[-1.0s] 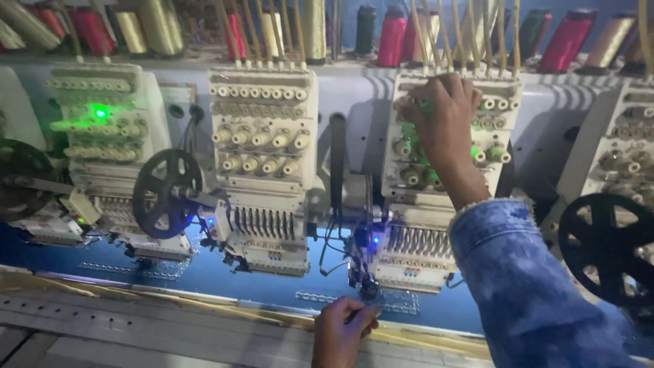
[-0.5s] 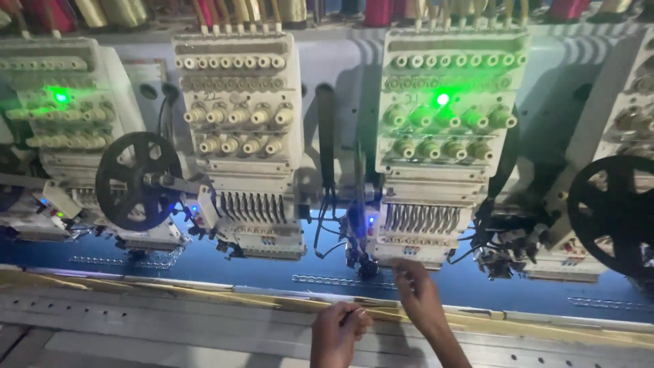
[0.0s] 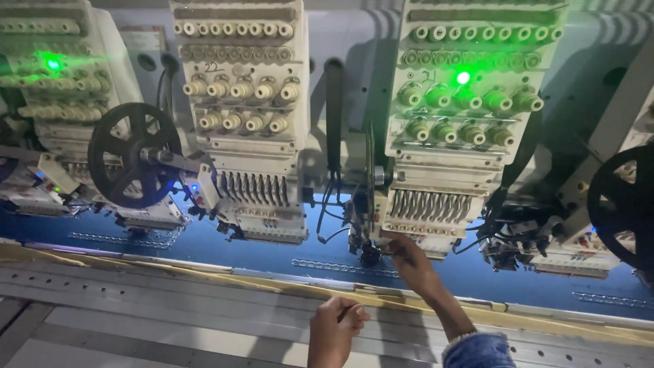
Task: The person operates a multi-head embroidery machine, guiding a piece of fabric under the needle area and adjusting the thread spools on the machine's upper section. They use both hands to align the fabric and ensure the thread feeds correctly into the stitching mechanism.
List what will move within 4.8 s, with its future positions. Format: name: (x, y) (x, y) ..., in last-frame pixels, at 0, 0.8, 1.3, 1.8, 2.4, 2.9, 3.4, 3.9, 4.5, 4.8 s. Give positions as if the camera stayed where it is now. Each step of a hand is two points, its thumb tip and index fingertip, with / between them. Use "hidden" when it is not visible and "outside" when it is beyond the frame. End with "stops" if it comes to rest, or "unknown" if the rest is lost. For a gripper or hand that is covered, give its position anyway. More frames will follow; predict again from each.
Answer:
small dark thread snips: (342, 314) (367, 328) outside outside hidden hidden hidden hidden (355, 334) (353, 333)
left hand: (359, 308)/(362, 311) (386, 327)/(389, 326) outside outside (475, 339)/(460, 315) (470, 334)/(467, 313) (505, 349)/(496, 349) (411, 353)/(407, 346) (374, 325)/(371, 327) (370, 324)/(369, 324)
right hand: (397, 259)/(383, 236) (428, 318)/(440, 295) outside/(493, 359) outside/(449, 365) (522, 329)/(525, 318) (515, 325)/(530, 308) (539, 340)/(569, 324) (432, 340)/(439, 314) (387, 301)/(392, 281) (387, 301)/(388, 284)

